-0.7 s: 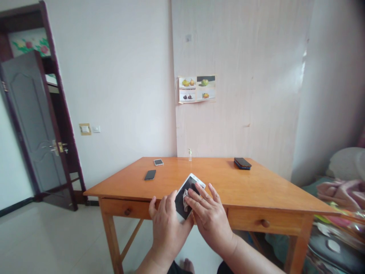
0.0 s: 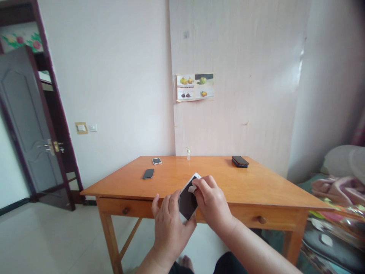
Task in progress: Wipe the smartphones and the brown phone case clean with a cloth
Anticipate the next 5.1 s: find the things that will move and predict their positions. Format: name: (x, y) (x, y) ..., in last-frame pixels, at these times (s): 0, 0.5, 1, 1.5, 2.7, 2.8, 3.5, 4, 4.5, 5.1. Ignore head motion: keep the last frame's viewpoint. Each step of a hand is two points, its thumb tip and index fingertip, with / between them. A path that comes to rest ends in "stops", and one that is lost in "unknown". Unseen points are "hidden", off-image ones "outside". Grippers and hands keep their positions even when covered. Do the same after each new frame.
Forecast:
small white cloth: (193, 187) (186, 194) (186, 195) (183, 195) (195, 181) (187, 194) (199, 183) (200, 189) (191, 200) (191, 198)
right hand: (200, 189)/(192, 184) (189, 204)/(183, 200) (191, 198)/(186, 198) (186, 199)/(182, 200) (199, 184)/(197, 185) (192, 195)/(189, 197) (203, 186)/(201, 187) (203, 192)/(201, 194) (198, 201)/(196, 204) (198, 200)/(196, 203)

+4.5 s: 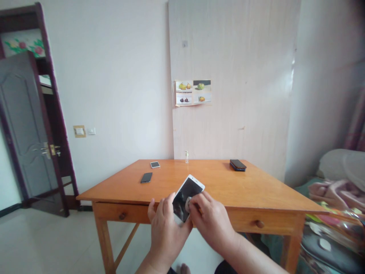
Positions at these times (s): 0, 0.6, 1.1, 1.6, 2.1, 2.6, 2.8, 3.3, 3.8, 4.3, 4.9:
white smartphone: (186, 199) (185, 198) (186, 199) (187, 203) (190, 203) (184, 202) (190, 205) (193, 207) (194, 211) (192, 211) (187, 203)
small white cloth: (189, 204) (189, 201) (199, 189) (194, 192) (182, 200) (197, 193) (198, 188) (200, 186) (199, 188) (200, 192) (213, 205)
left hand: (185, 213)/(176, 196) (186, 213)/(175, 196) (185, 215)/(176, 196) (186, 216)/(179, 197) (186, 218)/(181, 200) (182, 217)/(175, 197) (187, 220)/(182, 199) (188, 220)/(184, 199) (189, 225)/(187, 202) (188, 224)/(186, 202) (183, 218)/(177, 199)
right hand: (196, 204)/(194, 208) (196, 204)/(194, 207) (202, 192)/(201, 196) (198, 193)/(196, 196) (190, 198)/(188, 201) (202, 194)/(201, 198) (203, 189)/(202, 192) (206, 188)/(204, 190) (204, 189)/(203, 193) (206, 193)/(205, 197) (211, 196)/(213, 198)

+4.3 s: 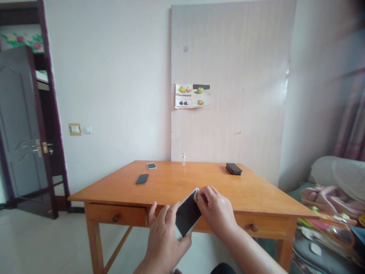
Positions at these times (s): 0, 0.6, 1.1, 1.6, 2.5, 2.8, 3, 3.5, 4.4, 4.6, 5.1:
white smartphone: (188, 214) (183, 206) (185, 209) (182, 207) (183, 209) (185, 208) (184, 211) (186, 214) (185, 219) (183, 214) (165, 214)
small white cloth: (197, 195) (208, 208) (200, 199) (197, 195) (190, 199) (177, 218) (196, 193) (196, 192) (195, 195) (174, 220) (162, 206)
left hand: (183, 228)/(182, 205) (179, 221)/(173, 202) (180, 224)/(177, 203) (179, 222)/(174, 203) (180, 225)/(175, 205) (178, 225)/(175, 206) (182, 229)/(175, 205) (183, 232)/(178, 208) (183, 238)/(177, 211) (176, 234)/(173, 212) (157, 233)/(154, 210)
right hand: (202, 196)/(201, 200) (207, 199)/(209, 201) (205, 198)/(206, 199) (198, 198)/(196, 195) (193, 204)/(190, 200) (185, 220)/(179, 216) (195, 197)/(195, 194) (196, 196)/(194, 193) (195, 202)/(192, 199) (181, 223)/(175, 218) (167, 211)/(162, 208)

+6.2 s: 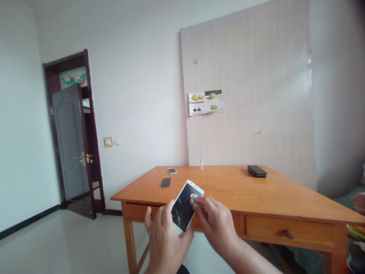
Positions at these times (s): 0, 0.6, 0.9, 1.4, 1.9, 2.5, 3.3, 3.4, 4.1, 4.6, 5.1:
white smartphone: (185, 207) (185, 206) (187, 205) (188, 206) (190, 205) (192, 207) (194, 210) (192, 209) (195, 210) stops
small white cloth: (195, 201) (190, 209) (191, 210) (190, 216) (193, 211) (206, 190) (201, 190) (205, 195) (201, 197) (202, 194) (205, 192)
left hand: (184, 220)/(174, 202) (185, 221)/(174, 203) (185, 221)/(176, 203) (188, 219)/(178, 203) (190, 220)/(179, 202) (190, 221)/(181, 202) (191, 224)/(184, 205) (191, 224)/(183, 205) (194, 225)/(185, 204) (196, 225)/(188, 204) (197, 224)/(185, 203)
right hand: (200, 208)/(195, 204) (195, 216)/(192, 214) (196, 215)/(193, 213) (196, 221)/(193, 220) (198, 216)/(196, 216) (207, 197)/(205, 197) (205, 194)/(203, 194) (209, 198)/(207, 198) (203, 202)/(202, 201) (205, 201)/(203, 199) (208, 198)/(206, 197)

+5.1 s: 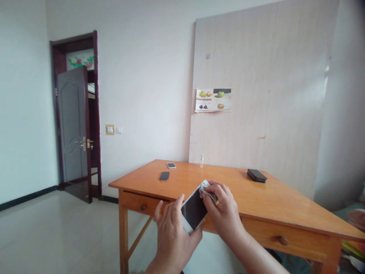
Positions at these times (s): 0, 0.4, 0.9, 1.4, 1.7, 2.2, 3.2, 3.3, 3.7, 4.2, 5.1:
white smartphone: (196, 207) (193, 205) (200, 204) (199, 205) (195, 208) (195, 208) (196, 204) (195, 204) (193, 202) (191, 201) (192, 198)
small white cloth: (205, 190) (205, 187) (186, 208) (185, 210) (200, 192) (195, 200) (185, 213) (193, 203) (193, 207) (199, 201) (217, 205)
left hand: (195, 220)/(185, 198) (191, 217)/(182, 197) (189, 217)/(186, 204) (187, 218)/(187, 204) (194, 219)/(186, 202) (191, 220)/(186, 203) (186, 218)/(184, 203) (189, 218)/(182, 202) (189, 216)/(181, 200) (188, 215)/(179, 199) (189, 212)/(179, 194)
right hand: (208, 196)/(206, 195) (207, 193)/(205, 191) (193, 212)/(188, 210) (194, 214)/(187, 211) (203, 199)/(198, 195) (199, 205)/(195, 204) (193, 220)/(190, 219) (199, 210)/(196, 209) (197, 214)/(196, 215) (202, 209)/(200, 210) (221, 201)/(219, 202)

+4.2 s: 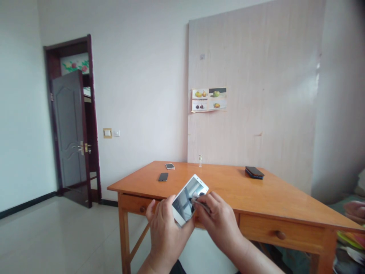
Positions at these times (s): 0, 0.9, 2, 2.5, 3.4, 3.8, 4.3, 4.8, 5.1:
white smartphone: (189, 200) (189, 198) (193, 209) (192, 211) (187, 202) (183, 200) (183, 201) stops
small white cloth: (196, 200) (214, 204) (189, 215) (185, 216) (185, 207) (188, 200) (181, 203) (176, 205) (192, 186)
left hand: (186, 214)/(176, 199) (187, 212)/(176, 194) (183, 225)/(184, 201) (179, 229)/(184, 203) (179, 216)/(175, 198) (179, 213)/(171, 196) (181, 217)/(170, 199) stops
right hand: (199, 208)/(198, 209) (217, 199)/(215, 200) (198, 227)/(186, 222) (194, 235)/(183, 224) (185, 253)/(184, 212) (184, 243)/(187, 204) (180, 244)/(182, 203) (178, 250)/(178, 207) (183, 223)/(186, 191)

